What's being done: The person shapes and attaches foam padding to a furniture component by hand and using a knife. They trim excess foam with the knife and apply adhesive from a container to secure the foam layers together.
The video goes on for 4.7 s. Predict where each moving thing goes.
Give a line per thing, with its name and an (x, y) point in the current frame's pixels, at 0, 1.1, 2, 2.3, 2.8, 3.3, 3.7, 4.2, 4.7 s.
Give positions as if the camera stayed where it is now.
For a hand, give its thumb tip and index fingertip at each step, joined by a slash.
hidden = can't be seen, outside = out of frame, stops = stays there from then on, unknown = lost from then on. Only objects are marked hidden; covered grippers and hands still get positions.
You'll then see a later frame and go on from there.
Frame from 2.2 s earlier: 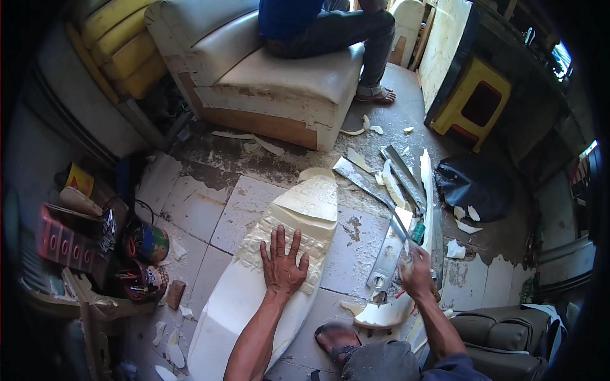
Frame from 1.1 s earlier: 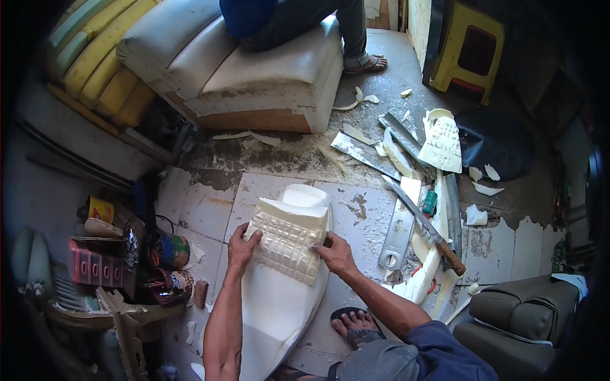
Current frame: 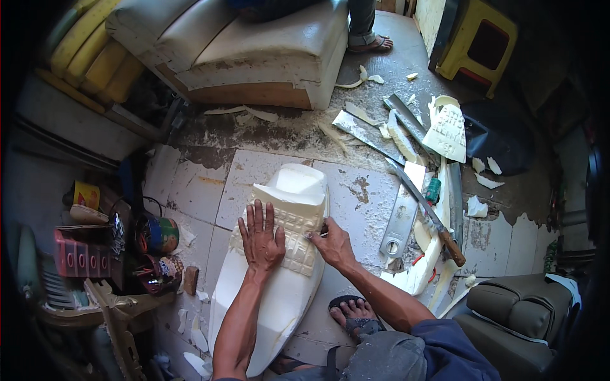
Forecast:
long knife with wooden handle: (428, 211) (424, 204) (436, 233) hidden hidden hidden hidden hidden hidden
square scored foam pad: (281, 231) (277, 227) (236, 269) (237, 307) stops
small amber glue container: hidden hidden hidden outside outside outside outside (125, 374) outside
small flat glue spreader: hidden hidden hidden hidden hidden hidden hidden (142, 288) outside
left hand: (282, 228)/(269, 202) (283, 227)/(272, 206) (229, 302)/(213, 293) (202, 348)/(195, 345) outside outside (107, 373)/(112, 366) (121, 364)/(124, 356) outside
right hand: (311, 231)/(323, 220) (436, 244)/(446, 227) (401, 241)/(397, 230) (394, 246)/(385, 233) (377, 246)/(367, 235) (380, 259)/(370, 249) (249, 276)/(227, 269) (163, 374)/(149, 360) (229, 371)/(225, 368)

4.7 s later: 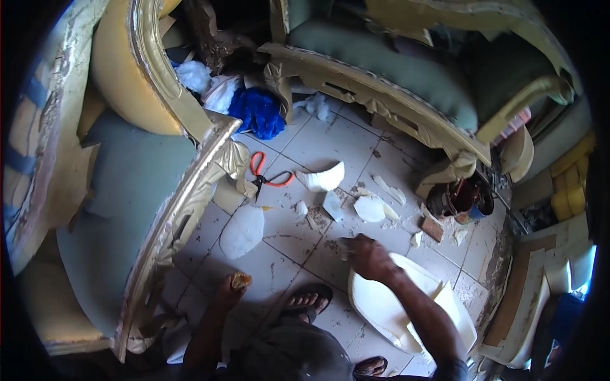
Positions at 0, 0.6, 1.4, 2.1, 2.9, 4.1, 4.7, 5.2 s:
square scored foam pad: (440, 319) (440, 319) (440, 319) (440, 319) (440, 319) (418, 323) (420, 313) (420, 300)
small amber glue container: (240, 281) (239, 282) (239, 282) (239, 282) (239, 282) hidden hidden (227, 270)
small flat glue spreader: (266, 208) (266, 208) (272, 205) (278, 203) (301, 222) (460, 316) (452, 348) (425, 350)
left hand: (245, 286)/(242, 279) (236, 244)/(221, 235) (221, 245)/(212, 234) (223, 239)/(218, 233) (226, 245)/(218, 242) (367, 313)/(391, 327) (369, 304)/(393, 313) (237, 280)/(225, 260)
right hand: (346, 255)/(343, 242) (304, 215)/(305, 211) (271, 215)/(269, 211) (280, 202)/(279, 199) (302, 217)/(301, 222) (460, 324)/(459, 317) (444, 357)/(447, 352) (431, 355)/(435, 350)

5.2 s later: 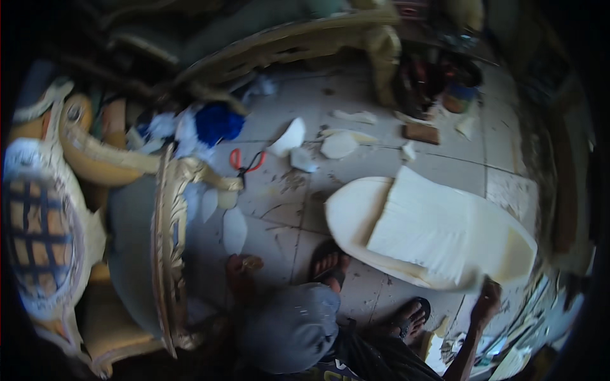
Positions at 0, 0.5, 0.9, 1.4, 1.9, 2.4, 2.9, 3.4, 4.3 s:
small amber glue container: (250, 263) (259, 272) (279, 222) (428, 163) (424, 209) (403, 220) (401, 228) (403, 227) (406, 240)
small flat glue spreader: (479, 281) (493, 272) (492, 257) (473, 240) (445, 250) (511, 229) (493, 209) (479, 279) (427, 265)
left hand: (255, 267)/(239, 254) (268, 277)/(245, 267) (285, 229)/(272, 213) (434, 190)/(483, 181) (430, 225)/(461, 213) (412, 240)/(427, 216) (408, 244)/(424, 221) (410, 242)/(424, 220) (412, 249)/(433, 240)
right hand: (489, 286)/(491, 277) (492, 275)/(495, 267) (489, 267)/(492, 254) (470, 261)/(484, 250) (447, 269)/(446, 256) (508, 232)/(508, 228) (496, 218)/(493, 210) (482, 286)/(480, 278) (432, 282)/(429, 270)

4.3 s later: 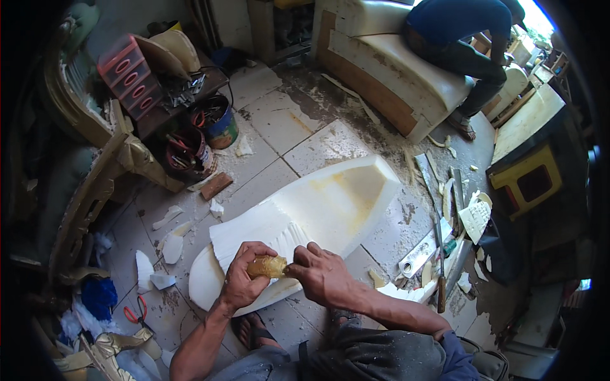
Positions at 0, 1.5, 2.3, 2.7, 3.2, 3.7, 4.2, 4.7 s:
small amber glue container: (267, 267) (250, 255) (245, 261) (240, 260) (239, 261) (243, 256) (252, 269) (257, 267)
small flat glue spreader: (288, 271) (292, 235) (392, 173) (387, 178) (352, 230) (310, 240) (271, 272) (315, 186)
left hand: (261, 274)/(268, 253) (247, 273)/(250, 241) (241, 274)/(241, 248) (238, 277)/(238, 249) (236, 275)/(235, 247) (237, 276)/(241, 241) (241, 279)/(252, 256) (253, 279)/(256, 253)
right hand: (306, 276)/(294, 272) (307, 240)/(296, 232) (392, 184)/(387, 178) (388, 193)/(383, 188) (358, 235)/(352, 230) (322, 250)/(313, 240) (289, 278)/(277, 274) (325, 191)/(316, 189)

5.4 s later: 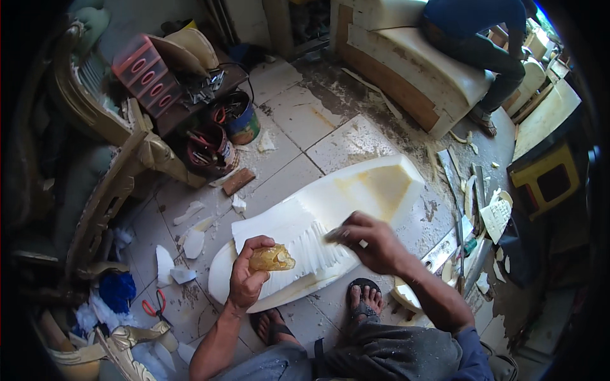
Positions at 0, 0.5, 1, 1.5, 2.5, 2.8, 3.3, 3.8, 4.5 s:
small amber glue container: (271, 258) (283, 267) (293, 265) stops
small flat glue spreader: (330, 237) (301, 268) (355, 178) (363, 179) (328, 180) (368, 229) (361, 221) (366, 238) (403, 201)
left hand: (266, 276)/(271, 243) (272, 278)/(289, 256) (287, 279)/(295, 251) (290, 280)/(298, 253) (287, 283)/(293, 255) stops
right hand: (342, 244)/(331, 242) (314, 274)/(303, 272) (362, 180)/(356, 179) (372, 186)/(365, 186) (339, 182)/(330, 183) (372, 229)/(364, 231) (369, 224)/(359, 223) (373, 238)/(365, 237) (405, 208)/(402, 205)

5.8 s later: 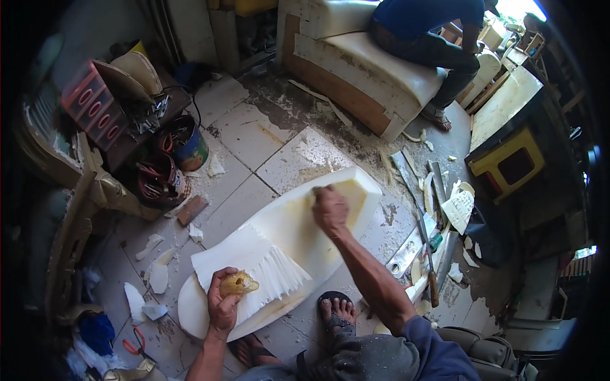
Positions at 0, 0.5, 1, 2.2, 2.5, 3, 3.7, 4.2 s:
square scored foam pad: (251, 269) (251, 269) (251, 269) (251, 269) (251, 269) (269, 260) stops
small amber glue container: (237, 284) (238, 284) (239, 284) (246, 295) (192, 282) (220, 284) (234, 302) (232, 296)
small flat glue spreader: (315, 191) (297, 199) (346, 239) (275, 302) (375, 219) (328, 224) (314, 226) (308, 253)
left hand: (237, 300)/(234, 271) (235, 299)/(232, 270) (237, 297)/(234, 269) (236, 305)/(243, 279) (188, 292)/(189, 267) (217, 295)/(222, 272) (237, 314)/(230, 280) (236, 310)/(228, 276)
right hand: (324, 193)/(323, 189) (305, 203)/(300, 198) (356, 236)/(352, 235) (287, 302)/(276, 301) (370, 233)/(362, 225) (334, 229)/(328, 222) (319, 237)/(316, 229) (312, 267)/(305, 262)

